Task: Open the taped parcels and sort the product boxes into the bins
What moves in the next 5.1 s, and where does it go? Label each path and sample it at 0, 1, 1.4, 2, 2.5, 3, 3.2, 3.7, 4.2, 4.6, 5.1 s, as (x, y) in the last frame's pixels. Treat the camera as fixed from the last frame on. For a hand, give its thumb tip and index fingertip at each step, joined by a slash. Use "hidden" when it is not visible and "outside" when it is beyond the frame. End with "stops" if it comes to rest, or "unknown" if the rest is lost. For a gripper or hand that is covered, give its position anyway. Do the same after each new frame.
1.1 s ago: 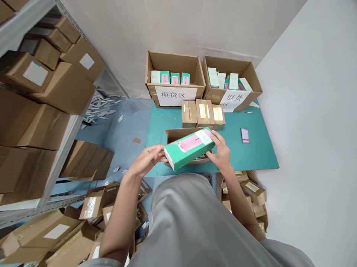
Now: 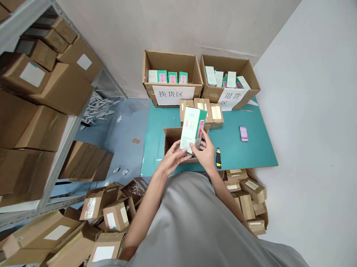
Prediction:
left hand: (188, 150)/(185, 141) (184, 146)/(183, 140) (187, 147)/(181, 139) (187, 148)/(188, 143) (194, 152)/(183, 143) (189, 150)/(182, 146) (191, 151)/(179, 146) (186, 150)/(183, 145) (192, 153)/(177, 140) (188, 150)/(185, 146) (190, 153)/(180, 142)
right hand: (190, 144)/(199, 128) (193, 138)/(200, 129) (194, 139)/(201, 128) (195, 139)/(201, 130) (192, 139)/(206, 126) (194, 140)/(201, 127) (190, 141)/(202, 126) (193, 140)/(199, 130) (189, 139)/(199, 126) (195, 139)/(199, 130) (191, 138)/(204, 124)

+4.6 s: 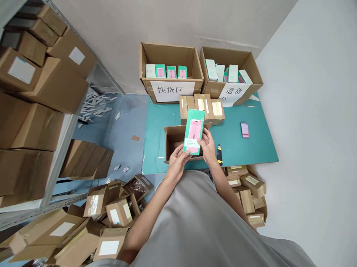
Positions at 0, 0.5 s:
right hand: (196, 137)/(200, 127) (192, 137)/(206, 121)

